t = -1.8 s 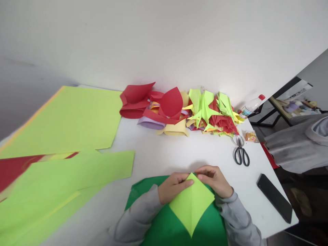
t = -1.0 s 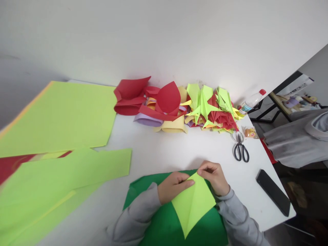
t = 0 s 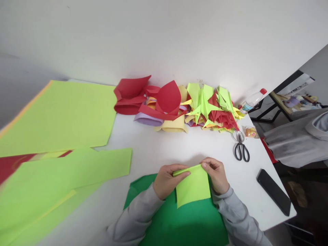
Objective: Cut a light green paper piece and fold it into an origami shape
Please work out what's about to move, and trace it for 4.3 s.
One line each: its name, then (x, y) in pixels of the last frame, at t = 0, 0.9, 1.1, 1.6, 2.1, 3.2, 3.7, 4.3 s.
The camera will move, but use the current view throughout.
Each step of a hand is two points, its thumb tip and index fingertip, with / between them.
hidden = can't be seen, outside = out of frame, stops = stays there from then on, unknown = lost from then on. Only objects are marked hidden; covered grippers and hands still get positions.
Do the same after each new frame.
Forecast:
small light green paper square: (193, 185) (192, 182) (192, 181) (191, 181) (190, 181) (198, 175) stops
left hand: (190, 173)/(191, 171) (188, 169)/(187, 171) (187, 169)/(187, 170) (185, 168)/(186, 168) (185, 169)/(188, 168) (196, 184)/(192, 189) (196, 191)/(194, 187) (195, 188)/(191, 187)
right hand: (202, 164)/(201, 167) (204, 161)/(204, 167) (204, 161)/(204, 167) (204, 161)/(203, 166) (200, 166)/(201, 167) (208, 158)/(207, 161) (209, 158)/(209, 161) (212, 157)/(210, 160)

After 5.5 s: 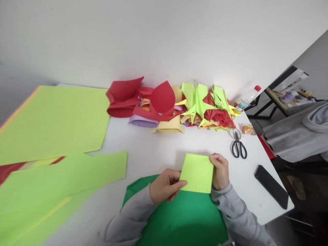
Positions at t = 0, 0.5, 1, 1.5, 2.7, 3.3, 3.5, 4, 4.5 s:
small light green paper square: (197, 174) (194, 184) (192, 195) (192, 198) (192, 203) (193, 203) (193, 203) (193, 203) (192, 198)
left hand: (191, 184)/(177, 192) (186, 191)/(170, 197) (181, 199)/(165, 203) (180, 202)/(163, 206) (180, 206)/(162, 208) (180, 206)/(163, 209) (180, 206)/(163, 209) (180, 206)/(163, 209) (180, 203)/(163, 206)
right hand: (209, 156)/(211, 161) (201, 166)/(204, 173) (196, 180)/(203, 185) (197, 178)/(200, 185) (191, 179)/(190, 184) (191, 179)/(188, 181) (191, 178)/(189, 180) (193, 173)/(193, 180) (196, 177)/(196, 179)

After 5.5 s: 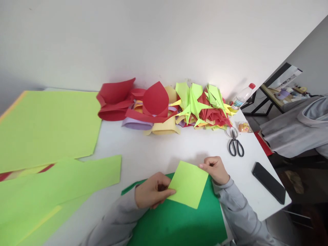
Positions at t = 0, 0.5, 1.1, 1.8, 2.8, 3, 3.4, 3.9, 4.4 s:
small light green paper square: (188, 184) (186, 175) (184, 168) (183, 165) (180, 160) (181, 160) (184, 165) stops
left hand: (177, 192)/(162, 199) (177, 185)/(162, 196) (177, 180)/(165, 190) (176, 176)/(164, 187) (175, 173)/(164, 184) (175, 173)/(164, 184) (178, 178)/(167, 188) (178, 179)/(166, 189) (177, 179)/(164, 189)
right hand: (198, 165)/(209, 173) (204, 157)/(205, 170) (197, 161)/(201, 172) (191, 167)/(194, 175) (190, 169)/(194, 177) (189, 169)/(196, 178) (188, 167)/(189, 167) (196, 160)/(196, 167) (195, 161)/(199, 165)

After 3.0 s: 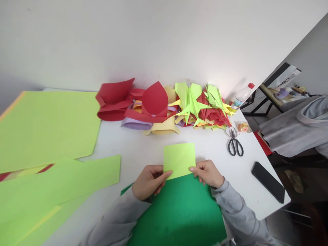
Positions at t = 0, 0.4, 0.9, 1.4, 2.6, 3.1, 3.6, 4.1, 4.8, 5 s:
small light green paper square: (180, 160) (183, 165) (183, 165) (183, 166) (186, 175) (184, 169) (183, 166) (181, 162) (177, 157) (177, 158)
left hand: (174, 173)/(163, 183) (178, 178)/(167, 188) (177, 178)/(165, 188) (176, 179)/(163, 189) (178, 186)/(162, 196) (177, 181)/(164, 191) (176, 178)/(163, 190) (175, 174)/(164, 185) (172, 171)/(162, 182) (172, 171)/(163, 182)
right hand: (188, 168)/(196, 177) (188, 166)/(189, 167) (196, 160)/(196, 166) (195, 160)/(198, 165) (203, 156)/(203, 167) (199, 157)/(200, 167) (197, 159)/(198, 170) (195, 161)/(198, 173) (192, 163)/(193, 173) (192, 164)/(195, 175)

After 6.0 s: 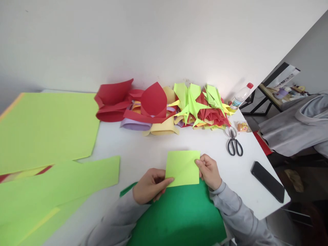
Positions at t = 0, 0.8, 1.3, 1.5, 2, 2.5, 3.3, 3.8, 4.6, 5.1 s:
small light green paper square: (183, 168) (185, 175) (185, 170) (185, 171) (185, 170) (185, 170) (183, 163) (180, 160) (178, 162) (183, 165)
right hand: (196, 159)/(198, 167) (202, 156)/(202, 164) (198, 157)/(199, 166) (198, 157)/(198, 165) (198, 157)/(199, 165) (198, 156)/(200, 166) (194, 161)/(195, 165) (194, 161)/(195, 160) (194, 160)/(193, 165) (197, 157)/(198, 166)

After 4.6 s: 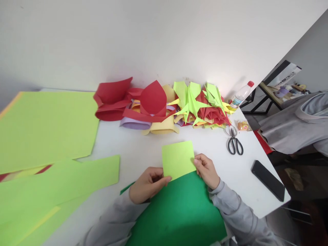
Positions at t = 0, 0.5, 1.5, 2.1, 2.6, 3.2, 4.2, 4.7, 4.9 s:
small light green paper square: (178, 161) (183, 164) (186, 174) (187, 173) (187, 171) (185, 166) (178, 157) (182, 165) (185, 173)
left hand: (173, 178)/(164, 188) (177, 182)/(167, 192) (177, 192)/(164, 200) (176, 191)/(164, 199) (177, 189)/(165, 197) (177, 184)/(166, 194) (173, 174)/(166, 184) (175, 184)/(166, 194) (176, 191)/(165, 200)
right hand: (194, 159)/(193, 164) (198, 157)/(198, 165) (202, 156)/(201, 165) (205, 153)/(204, 163) (200, 155)/(203, 162) (199, 156)/(200, 164) (193, 160)/(196, 171) (196, 159)/(196, 168) (192, 164)/(190, 161)

